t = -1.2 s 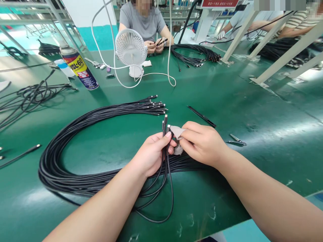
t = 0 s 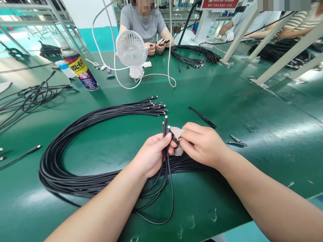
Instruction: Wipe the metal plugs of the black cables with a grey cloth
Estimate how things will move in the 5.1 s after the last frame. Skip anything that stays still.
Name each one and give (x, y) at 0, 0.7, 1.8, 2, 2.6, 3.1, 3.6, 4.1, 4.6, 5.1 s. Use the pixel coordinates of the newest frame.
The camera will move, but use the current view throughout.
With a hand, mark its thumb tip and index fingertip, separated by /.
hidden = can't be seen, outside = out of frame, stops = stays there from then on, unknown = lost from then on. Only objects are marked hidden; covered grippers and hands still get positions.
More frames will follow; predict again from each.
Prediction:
grey cloth: (177, 137) (178, 137) (177, 137) (177, 137) (179, 136) (184, 141) (183, 141) (183, 139) (183, 139) (184, 135)
right hand: (182, 136)/(182, 145) (182, 136)/(182, 145) (182, 136)/(182, 144) (185, 133)/(182, 142) (187, 133)/(181, 141) (177, 134)/(178, 138) (173, 137)/(175, 137) (173, 136)/(175, 135) (172, 138)/(176, 135) (176, 131)/(179, 131)

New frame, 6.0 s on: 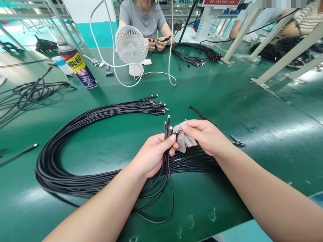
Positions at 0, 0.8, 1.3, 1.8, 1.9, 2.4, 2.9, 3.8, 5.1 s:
right hand: (179, 126)/(175, 133) (183, 122)/(181, 135) (173, 131)/(180, 135) (174, 132)/(180, 139) (177, 131)/(183, 139) (180, 125)/(185, 135) (174, 131)/(177, 138) (178, 131)/(184, 140) (180, 131)/(182, 140)

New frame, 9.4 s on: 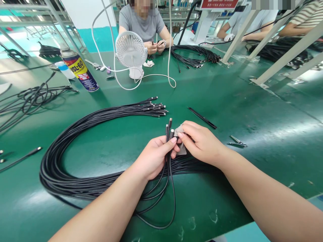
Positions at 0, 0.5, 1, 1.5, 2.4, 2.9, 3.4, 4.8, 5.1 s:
left hand: (181, 138)/(180, 145) (181, 138)/(179, 146) (181, 138)/(179, 145) (182, 138)/(180, 145) (182, 138)/(180, 145) (182, 138)/(182, 144) (186, 143)/(174, 145) (188, 147)/(175, 145) (188, 147)/(176, 145)

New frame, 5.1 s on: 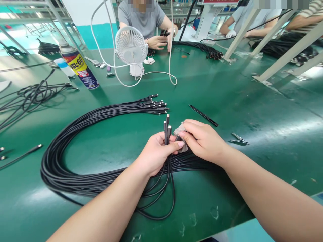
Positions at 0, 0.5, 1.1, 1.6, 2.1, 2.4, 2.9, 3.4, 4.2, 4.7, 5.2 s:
grey cloth: (181, 134) (180, 133) (180, 134) (185, 131) (181, 134) (180, 134) (186, 130) (184, 130) (186, 131) (183, 130) (186, 128)
small bunch of black cables with metal plugs: (168, 146) (167, 146) (168, 146) (168, 147) (168, 146) (168, 146) (174, 151) stops
left hand: (189, 144)/(177, 143) (190, 144)/(178, 143) (190, 146)/(177, 141) (191, 144)/(176, 141) (190, 146)/(178, 141) (191, 145)/(177, 142) (195, 152)/(181, 150) (191, 139)/(186, 146) (190, 139)/(185, 145) (186, 139)/(184, 145) (187, 139)/(186, 144)
right hand: (180, 132)/(186, 141) (178, 131)/(181, 138) (180, 130)/(182, 137) (185, 120)/(191, 130) (180, 132)/(184, 140) (180, 130)/(182, 137) (182, 122)/(186, 133) (182, 130)/(188, 137) (177, 135)/(181, 136) (182, 127)/(188, 135) (184, 118)/(186, 125)

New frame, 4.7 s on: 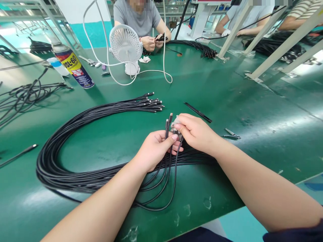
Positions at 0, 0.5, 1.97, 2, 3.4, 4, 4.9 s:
grey cloth: (177, 126) (180, 124) (179, 122) (178, 122) (177, 122) (181, 128) (184, 119)
right hand: (176, 124)/(182, 131) (177, 114)/(180, 121) (174, 124)/(177, 124) (174, 125)/(178, 125) (171, 127)/(173, 129) (175, 127)/(180, 133) (184, 113)/(182, 120)

